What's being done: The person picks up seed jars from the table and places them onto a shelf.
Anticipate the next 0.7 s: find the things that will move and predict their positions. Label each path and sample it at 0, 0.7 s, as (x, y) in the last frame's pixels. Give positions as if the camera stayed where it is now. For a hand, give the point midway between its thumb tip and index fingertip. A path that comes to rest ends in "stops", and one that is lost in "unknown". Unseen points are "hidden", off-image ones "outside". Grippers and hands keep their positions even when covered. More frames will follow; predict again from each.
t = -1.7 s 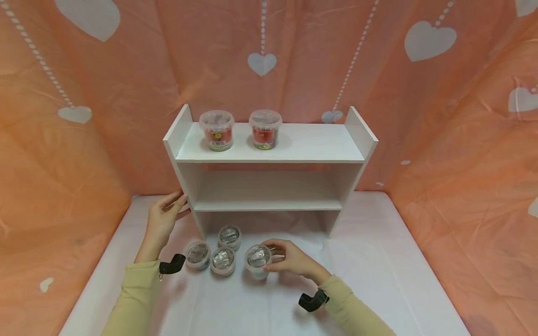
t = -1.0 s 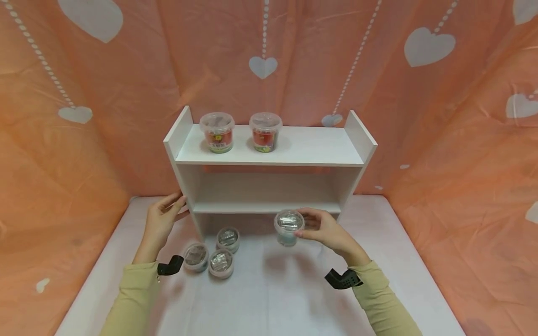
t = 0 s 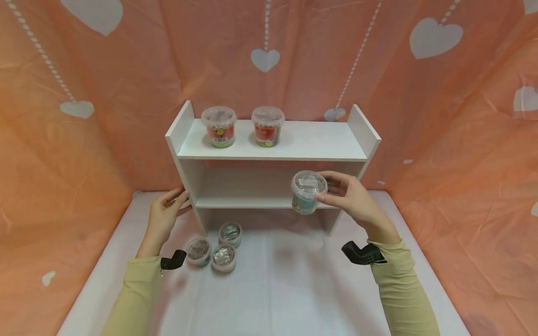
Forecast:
clear seed jar with teal label: (308, 191) (315, 147)
right hand: (311, 188) (320, 141)

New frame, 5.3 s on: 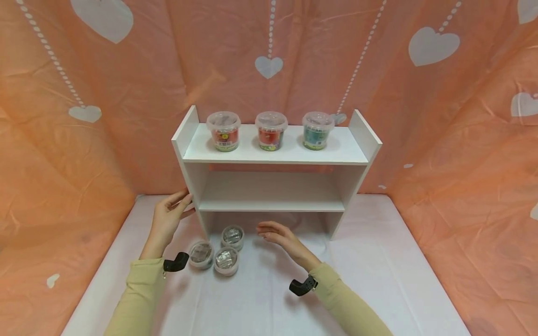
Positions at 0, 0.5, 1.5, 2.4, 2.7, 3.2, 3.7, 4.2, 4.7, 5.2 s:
clear seed jar with pale green label: (233, 238) (233, 238) (233, 238) (233, 238) (232, 237) (234, 238) (247, 236) (260, 236) (261, 241) (263, 243)
right hand: (257, 231) (254, 230) (241, 237) (235, 237) (234, 236) (234, 237) (246, 235) (259, 234) (261, 241) (262, 242)

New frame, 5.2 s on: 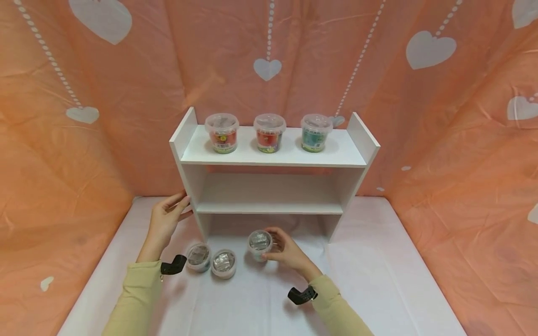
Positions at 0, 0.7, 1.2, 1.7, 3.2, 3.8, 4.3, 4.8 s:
clear seed jar with pale green label: (261, 245) (260, 238) (259, 230) (257, 215) (244, 194) (238, 194) (230, 190) (229, 190)
right hand: (260, 244) (259, 237) (258, 228) (256, 213) (244, 189) (238, 190) (231, 188) (237, 187)

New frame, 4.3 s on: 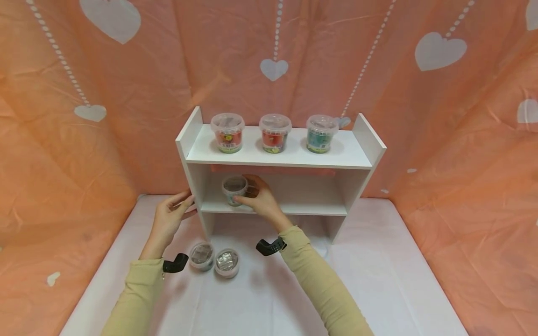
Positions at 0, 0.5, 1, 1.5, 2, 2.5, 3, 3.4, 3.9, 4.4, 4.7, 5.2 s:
right hand: (235, 187) (241, 186) (248, 198) (243, 222) (237, 237) (234, 248) (231, 253) (230, 256) (230, 259) (227, 261) stops

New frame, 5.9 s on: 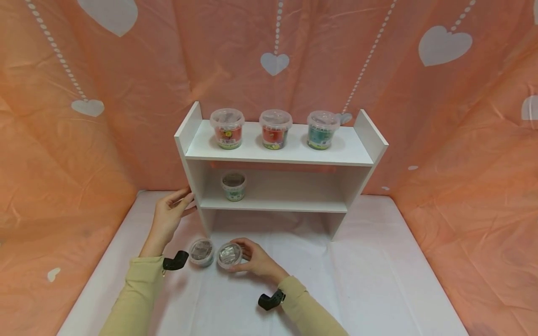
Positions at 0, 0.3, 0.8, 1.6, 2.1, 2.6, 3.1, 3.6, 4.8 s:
clear seed jar with pink label: (230, 256) (236, 254) (252, 250) (266, 245) (271, 240) (276, 233) (278, 221) (275, 208) (273, 193)
right hand: (226, 257) (233, 253) (250, 249) (263, 243) (270, 238) (274, 231) (276, 219) (274, 205) (272, 188)

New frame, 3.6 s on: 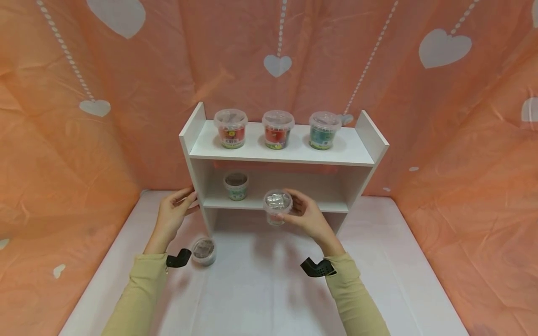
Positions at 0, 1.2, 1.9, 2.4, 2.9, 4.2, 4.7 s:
clear seed jar with pink label: (277, 207) (275, 192) (275, 188) stops
right hand: (276, 204) (274, 187) (274, 183) (274, 182) (274, 181) (290, 183) (292, 200)

